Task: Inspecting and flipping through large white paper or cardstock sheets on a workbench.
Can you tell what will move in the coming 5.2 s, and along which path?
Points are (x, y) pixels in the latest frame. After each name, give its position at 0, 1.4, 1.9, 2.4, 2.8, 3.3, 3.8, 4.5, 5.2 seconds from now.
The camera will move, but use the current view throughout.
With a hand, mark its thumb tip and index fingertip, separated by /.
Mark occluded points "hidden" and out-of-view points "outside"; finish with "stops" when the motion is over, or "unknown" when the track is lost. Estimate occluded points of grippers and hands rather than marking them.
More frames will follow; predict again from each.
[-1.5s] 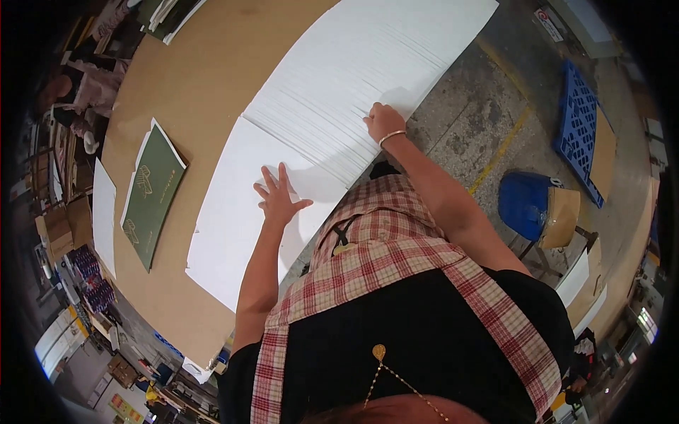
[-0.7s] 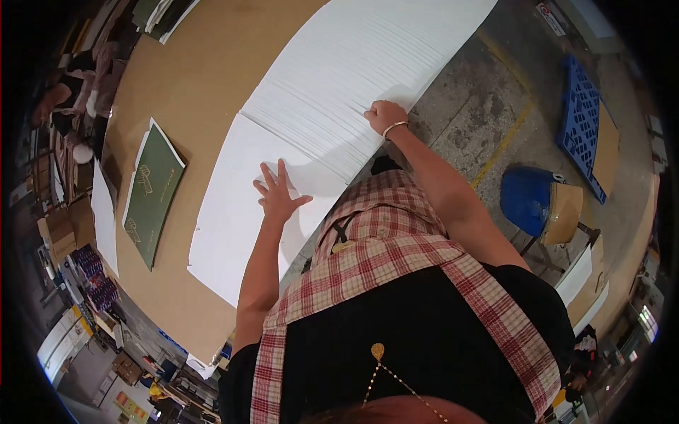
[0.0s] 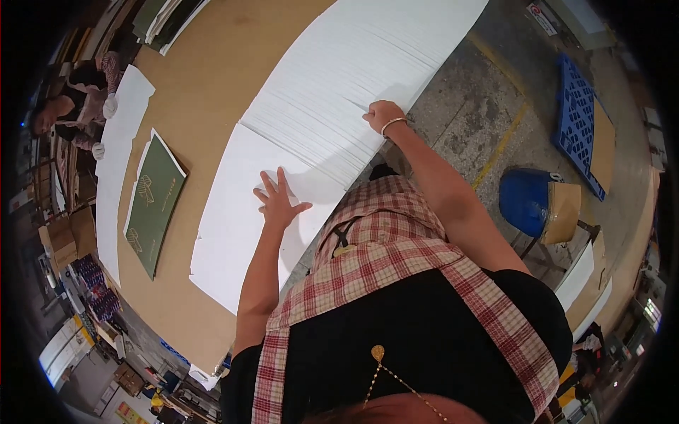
left hand: (308, 208)/(280, 169) (311, 206)/(282, 166) (310, 205)/(282, 165) (311, 204)/(282, 166) (310, 207)/(282, 168) (311, 206)/(282, 167) (301, 237)/(271, 201) (299, 249)/(268, 213) (303, 241)/(274, 203)
right hand: (363, 118)/(374, 116) (360, 111)/(367, 106) (355, 132)/(359, 123) (348, 119)/(355, 116) (353, 125)/(363, 126) (352, 125)/(358, 119) (366, 122)/(366, 120) (354, 149)/(356, 137) (364, 137)/(376, 142)

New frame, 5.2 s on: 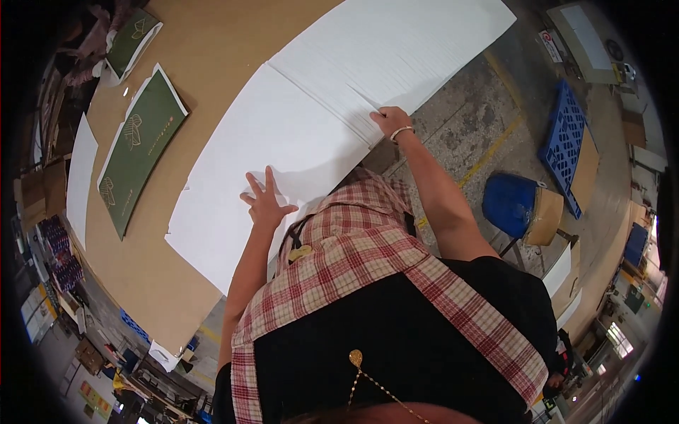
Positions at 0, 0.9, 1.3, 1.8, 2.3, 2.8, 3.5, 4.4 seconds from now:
stack of large white sheets with green undersides: (302, 122) (283, 147) (299, 133) (325, 109) (322, 107) (319, 107) (318, 103) (309, 112)
left hand: (292, 212)/(267, 168) (258, 245)/(273, 233) (283, 233)/(270, 233) (268, 213)/(232, 191) unknown
right hand: (371, 115)/(381, 122) (405, 102)/(403, 107) (402, 99)/(399, 107) (408, 98)/(413, 89) (398, 96)/(405, 85) (393, 93)/(398, 99) (398, 86)/(408, 81) (405, 88)/(393, 88)

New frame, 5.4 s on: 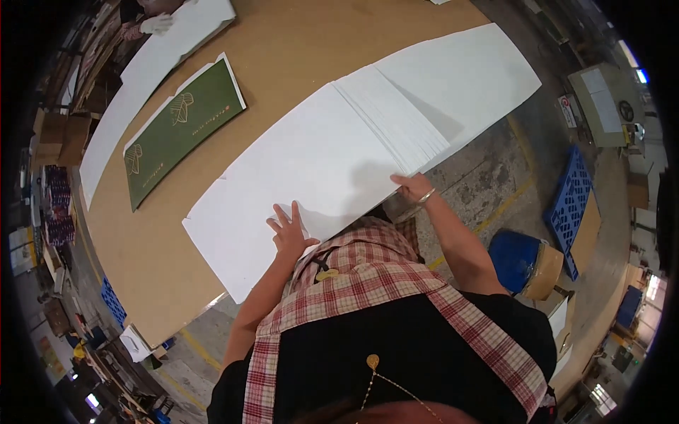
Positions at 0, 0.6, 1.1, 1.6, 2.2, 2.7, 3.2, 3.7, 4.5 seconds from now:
stack of large white sheets with green undersides: (318, 170) (284, 190) (307, 170) (296, 174) (301, 183) (282, 197) (274, 194) (291, 178) (279, 182)
left hand: (315, 244)/(293, 202) (313, 243)/(292, 202) (298, 252)/(277, 210) (303, 249)/(279, 209) (294, 246)/(275, 207) (291, 243)/(269, 205) (298, 244)/(274, 207) (311, 239)/(286, 200) (306, 237)/(284, 199)
right hand: (393, 176)/(390, 169) (365, 197)/(374, 172) (375, 185)/(378, 164) (377, 178)/(377, 167) (359, 174)/(371, 151) (338, 187)/(338, 168) (359, 182)/(354, 163) (399, 164)/(402, 157) (386, 160)/(390, 140)

